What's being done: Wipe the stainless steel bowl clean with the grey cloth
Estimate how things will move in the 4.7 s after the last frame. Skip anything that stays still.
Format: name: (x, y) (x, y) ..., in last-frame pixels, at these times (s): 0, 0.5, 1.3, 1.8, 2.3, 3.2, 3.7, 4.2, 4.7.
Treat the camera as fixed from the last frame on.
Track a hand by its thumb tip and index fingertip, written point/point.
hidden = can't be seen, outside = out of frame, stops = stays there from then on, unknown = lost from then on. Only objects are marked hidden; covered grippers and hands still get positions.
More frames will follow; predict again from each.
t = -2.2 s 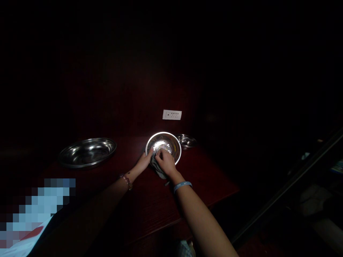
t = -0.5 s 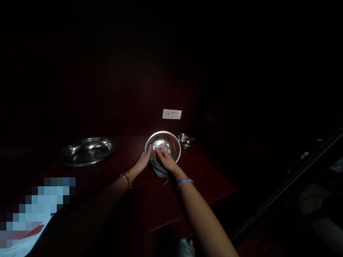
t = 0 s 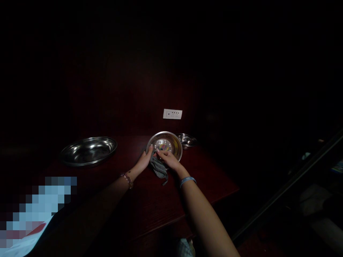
stainless steel bowl: (165, 149) (165, 150) (165, 150) (161, 147) (157, 145) (154, 152) (156, 159) stops
grey cloth: (159, 166) (159, 167) (158, 166) (157, 163) (151, 155) (151, 164) (147, 175) (153, 172) (163, 169)
left hand: (154, 144)/(158, 148) (154, 143)/(157, 145) (153, 143)/(156, 148) (149, 144)/(152, 149) (145, 143)/(149, 148) (147, 155)/(146, 153) (146, 163)/(143, 157) (143, 165)/(144, 163) (142, 167)/(144, 162)
right hand: (156, 149)/(153, 157) (158, 148)/(154, 157) (159, 147)/(157, 158) (150, 158)/(151, 152) (152, 162)/(147, 155) (154, 173)/(149, 163) (149, 189)/(145, 170) (152, 184)/(148, 175) (157, 183)/(158, 170)

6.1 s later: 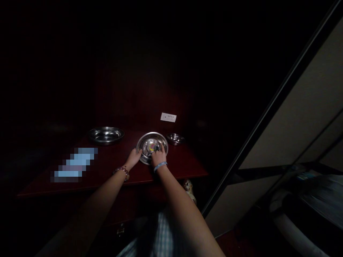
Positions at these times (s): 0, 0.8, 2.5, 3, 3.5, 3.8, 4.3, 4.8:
stainless steel bowl: (152, 148) (154, 149) (157, 144) (145, 148) (145, 151) (144, 153) (144, 157) (145, 157)
grey cloth: (157, 148) (155, 155) (169, 147) (155, 144) (145, 148) (141, 151) (146, 145) (159, 154)
left hand: (144, 148)/(143, 150) (146, 149)/(145, 150) (142, 144)/(139, 139) (135, 141)/(142, 145) unknown
right hand: (154, 156)/(153, 156) (155, 161)/(153, 154) (166, 152)/(169, 142) (158, 152)/(155, 139) (147, 158)/(143, 144) (135, 162)/(138, 146) (143, 149)/(145, 141) (161, 151)/(160, 155)

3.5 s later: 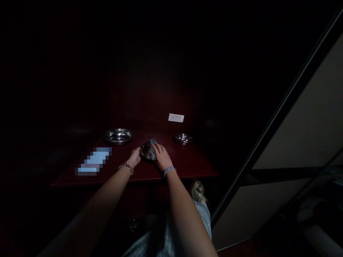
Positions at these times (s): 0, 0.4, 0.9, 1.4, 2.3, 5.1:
stainless steel bowl: (153, 150) (153, 152) (153, 156) (154, 156) hidden (161, 158)
grey cloth: (153, 148) (149, 150) (154, 144) (167, 153) (145, 147) (151, 175)
right hand: (155, 156)/(152, 143) (144, 160)/(146, 145) (151, 148)/(152, 140) (169, 150)/(168, 154) (139, 159)/(140, 148) (187, 141)/(187, 143)

